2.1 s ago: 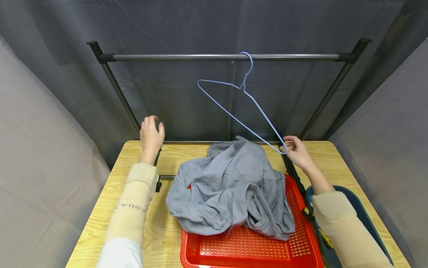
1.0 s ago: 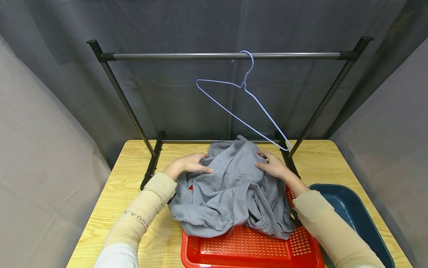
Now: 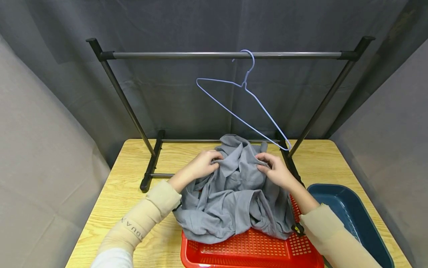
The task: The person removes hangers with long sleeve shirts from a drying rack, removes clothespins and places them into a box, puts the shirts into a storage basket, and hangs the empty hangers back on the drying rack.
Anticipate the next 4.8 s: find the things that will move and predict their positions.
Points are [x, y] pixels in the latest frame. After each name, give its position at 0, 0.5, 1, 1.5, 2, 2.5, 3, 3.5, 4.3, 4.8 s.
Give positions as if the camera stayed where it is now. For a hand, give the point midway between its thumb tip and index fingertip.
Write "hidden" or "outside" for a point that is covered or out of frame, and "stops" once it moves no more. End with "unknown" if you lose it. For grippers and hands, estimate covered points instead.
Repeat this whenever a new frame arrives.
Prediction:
gray long sleeve shirt: [234, 193] [237, 200] [237, 203] [238, 203] [237, 202] [237, 202] [237, 202] [237, 201] [238, 200] [240, 201]
left hand: [227, 161] [236, 176] [240, 190] [237, 200] [233, 177] [222, 158] [226, 160] [228, 163] [229, 158] [230, 161]
right hand: [260, 162] [257, 182] [258, 202] [257, 209] [268, 176] [271, 158] [266, 158] [263, 160] [266, 163] [270, 164]

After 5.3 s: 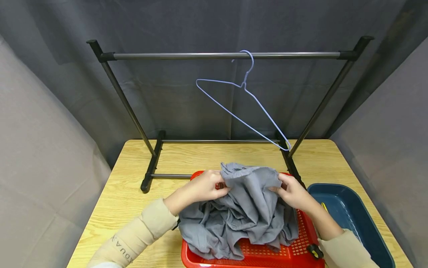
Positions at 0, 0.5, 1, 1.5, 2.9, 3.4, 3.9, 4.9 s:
left hand: [233, 187] [229, 197] [225, 196] [225, 200] [224, 198] [222, 194] [223, 194] [203, 198]
right hand: [273, 184] [270, 203] [264, 203] [264, 201] [263, 166] [265, 167] [267, 197] [266, 205]

